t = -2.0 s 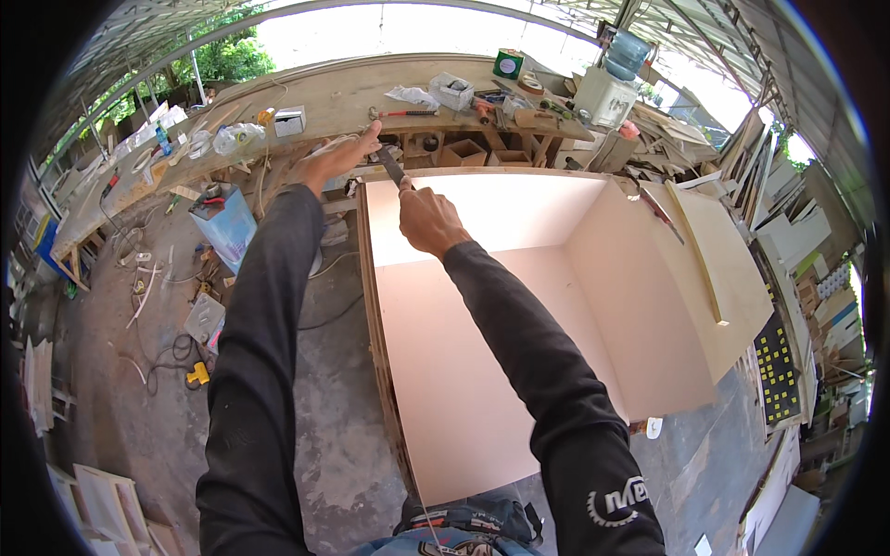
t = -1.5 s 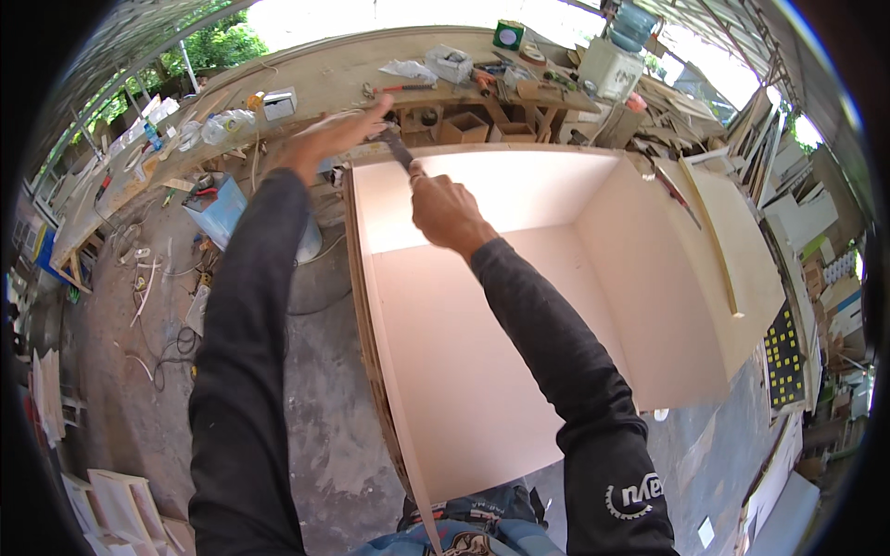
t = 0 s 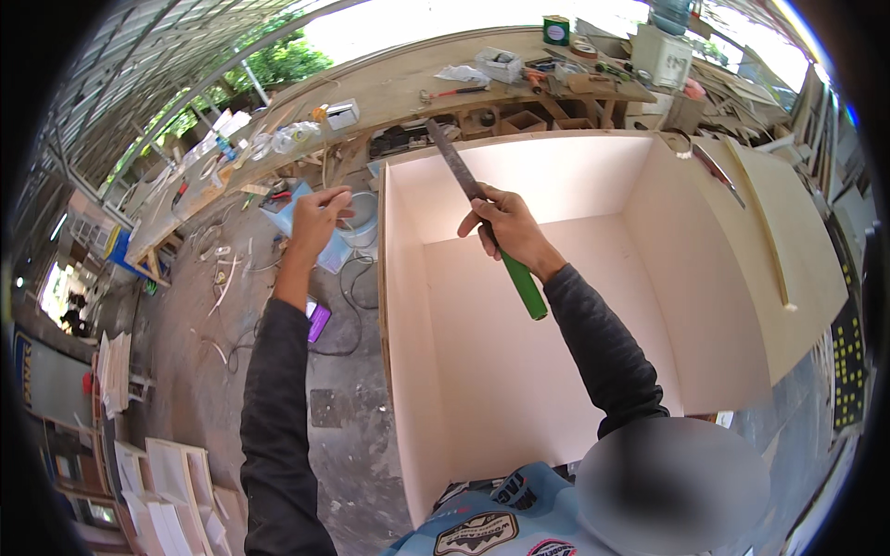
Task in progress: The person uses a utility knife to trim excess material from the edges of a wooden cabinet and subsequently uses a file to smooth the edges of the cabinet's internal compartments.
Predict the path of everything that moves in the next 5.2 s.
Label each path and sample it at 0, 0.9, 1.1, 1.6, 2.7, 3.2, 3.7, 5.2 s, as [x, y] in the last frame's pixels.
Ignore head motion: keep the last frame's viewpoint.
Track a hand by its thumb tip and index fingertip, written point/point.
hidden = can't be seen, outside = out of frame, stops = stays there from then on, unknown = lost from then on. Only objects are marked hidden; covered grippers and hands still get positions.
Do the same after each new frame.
metal file with green handle: [488, 218] [448, 225] [435, 215] [437, 210] [457, 210] [443, 222] [435, 241] [450, 295]
left hand: [346, 194]/[349, 191] [379, 148]/[381, 162] [356, 144]/[370, 161] [347, 145]/[367, 165] [350, 163]/[381, 169] [334, 170]/[364, 182] [321, 186]/[352, 198] [348, 245]/[372, 245]
right hand: [479, 204]/[470, 189] [432, 196]/[424, 210] [415, 187]/[409, 199] [418, 194]/[408, 199] [431, 193]/[413, 184] [417, 203]/[396, 197] [409, 220]/[393, 226] [440, 286]/[414, 268]

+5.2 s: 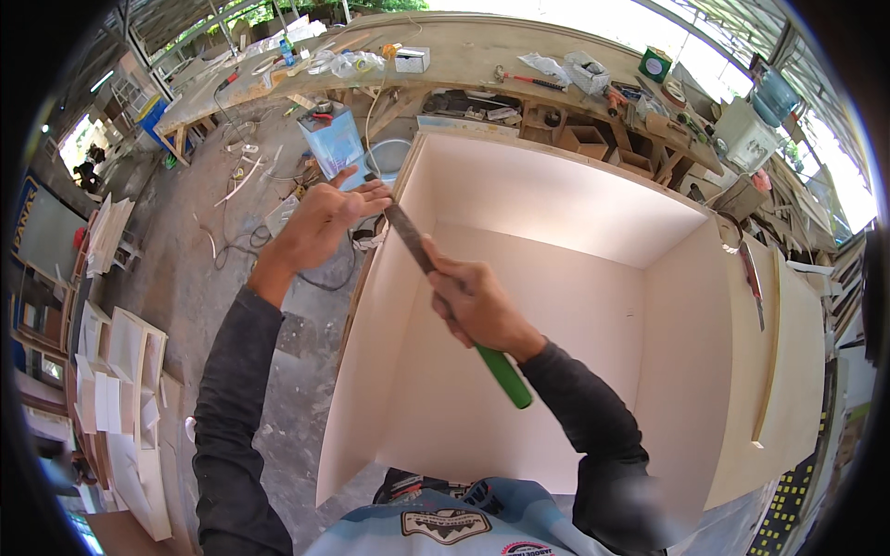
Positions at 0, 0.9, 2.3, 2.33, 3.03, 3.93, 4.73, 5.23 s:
metal file with green handle: [444, 288] [399, 323] [439, 340] [441, 342] [386, 338] [389, 359] [391, 375] [389, 384]
left hand: [358, 198]/[386, 204] [308, 246]/[346, 242] [419, 177]/[392, 205] [419, 177]/[394, 206] [370, 160]/[353, 181] [338, 188]/[326, 205] [326, 206]/[323, 212] [335, 216]/[327, 222]
right hand: [436, 277]/[418, 245] [390, 312]/[373, 275] [423, 339]/[415, 298] [425, 342]/[417, 300] [381, 336]/[370, 292] [391, 369]/[371, 324] [406, 395]/[377, 354] [398, 407]/[372, 357]

